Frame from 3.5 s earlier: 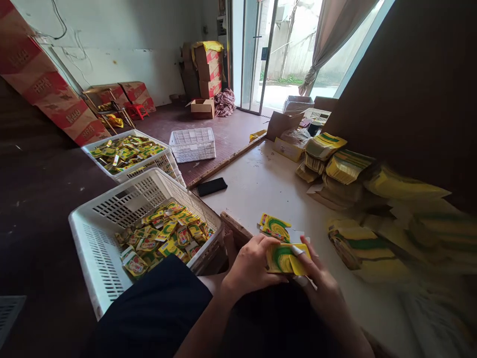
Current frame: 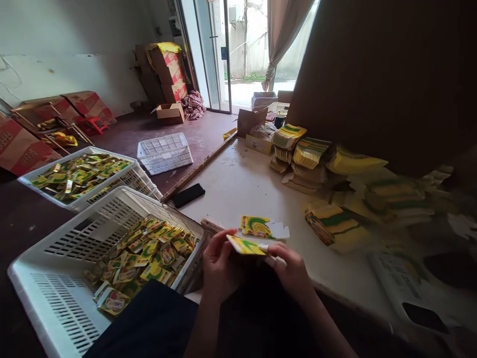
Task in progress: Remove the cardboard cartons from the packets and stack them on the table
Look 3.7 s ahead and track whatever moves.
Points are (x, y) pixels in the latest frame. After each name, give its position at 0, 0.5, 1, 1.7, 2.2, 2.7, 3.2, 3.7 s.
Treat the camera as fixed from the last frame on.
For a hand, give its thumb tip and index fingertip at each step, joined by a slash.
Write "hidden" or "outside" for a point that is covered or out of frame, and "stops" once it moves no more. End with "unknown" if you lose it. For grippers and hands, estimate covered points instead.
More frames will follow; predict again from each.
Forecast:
yellow-green cardboard carton: (249, 247) (268, 257) (274, 265) (256, 258) (248, 253) hidden hidden hidden
yellow-green cardboard carton: (261, 227) (261, 227) (261, 227) (261, 227) (261, 227) (255, 225) (222, 259) (236, 248)
right hand: (267, 254)/(261, 255) (275, 259)/(280, 231) (271, 256)/(258, 241) (266, 269)/(257, 251) (257, 261)/(261, 231) (267, 237)/(264, 226) (226, 293)/(232, 259) (247, 255)/(250, 255)

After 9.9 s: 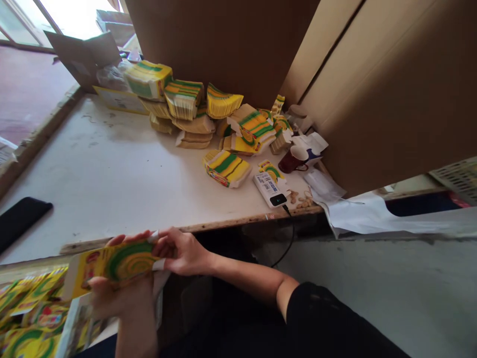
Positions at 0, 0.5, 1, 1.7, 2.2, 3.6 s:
yellow-green cardboard carton: (116, 265) (118, 257) (158, 236) (174, 244) (156, 266) hidden
left hand: (98, 270)/(122, 239) (84, 261)/(126, 254) unknown
right hand: (151, 270)/(145, 244) (150, 265)/(141, 246) (172, 225)/(165, 234) (161, 243)/(142, 238) (156, 270)/(137, 246) (211, 178)/(220, 153)

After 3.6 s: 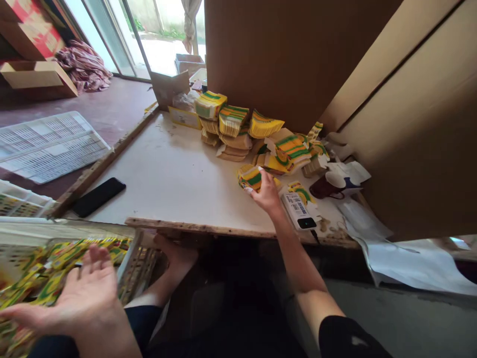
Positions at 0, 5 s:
bundle of flat yellow-green cartons: (255, 179) (205, 251)
left hand: (53, 276)/(87, 262) (178, 259)/(191, 247)

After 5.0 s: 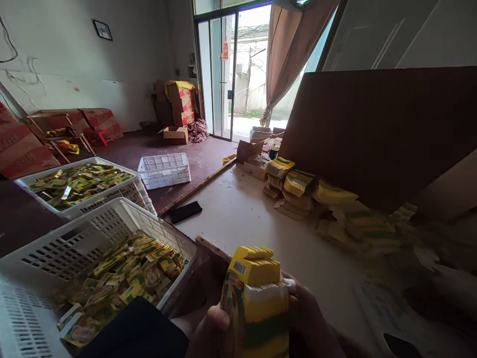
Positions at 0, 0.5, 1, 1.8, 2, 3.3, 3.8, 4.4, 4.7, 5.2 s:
bundle of flat yellow-green cartons: (256, 303) (260, 306) (255, 311) hidden hidden hidden (262, 336) outside outside outside
thin rubber band: hidden hidden hidden hidden hidden hidden (298, 321) (338, 350) outside (360, 356)

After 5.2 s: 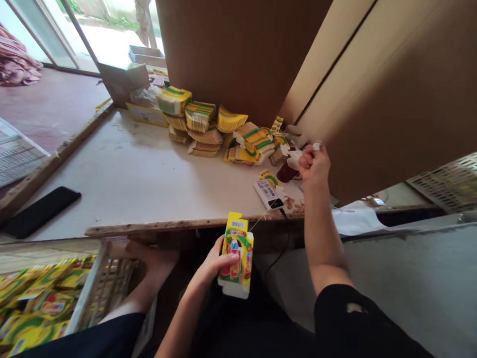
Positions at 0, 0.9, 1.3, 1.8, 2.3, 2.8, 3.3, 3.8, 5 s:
bundle of flat yellow-green cartons: (236, 256) (192, 186) (192, 186) (192, 188) (192, 189) (188, 186) (161, 179) (164, 183) (169, 189)
left hand: (238, 255)/(234, 236) (189, 202)/(186, 177) (189, 203)/(184, 173) (188, 210)/(184, 174) (188, 205)/(186, 175) (185, 199)/(184, 171) (171, 194)/(175, 172) (181, 199)/(178, 177) (160, 177)/(148, 161)
right hand: (304, 146)/(312, 148) (221, 203)/(218, 205) (246, 189)/(244, 191) (294, 196)/(287, 190) (301, 191)/(292, 183) (286, 187)/(279, 179) (305, 189)/(297, 181) (307, 191)/(299, 186) (226, 193)/(224, 183)

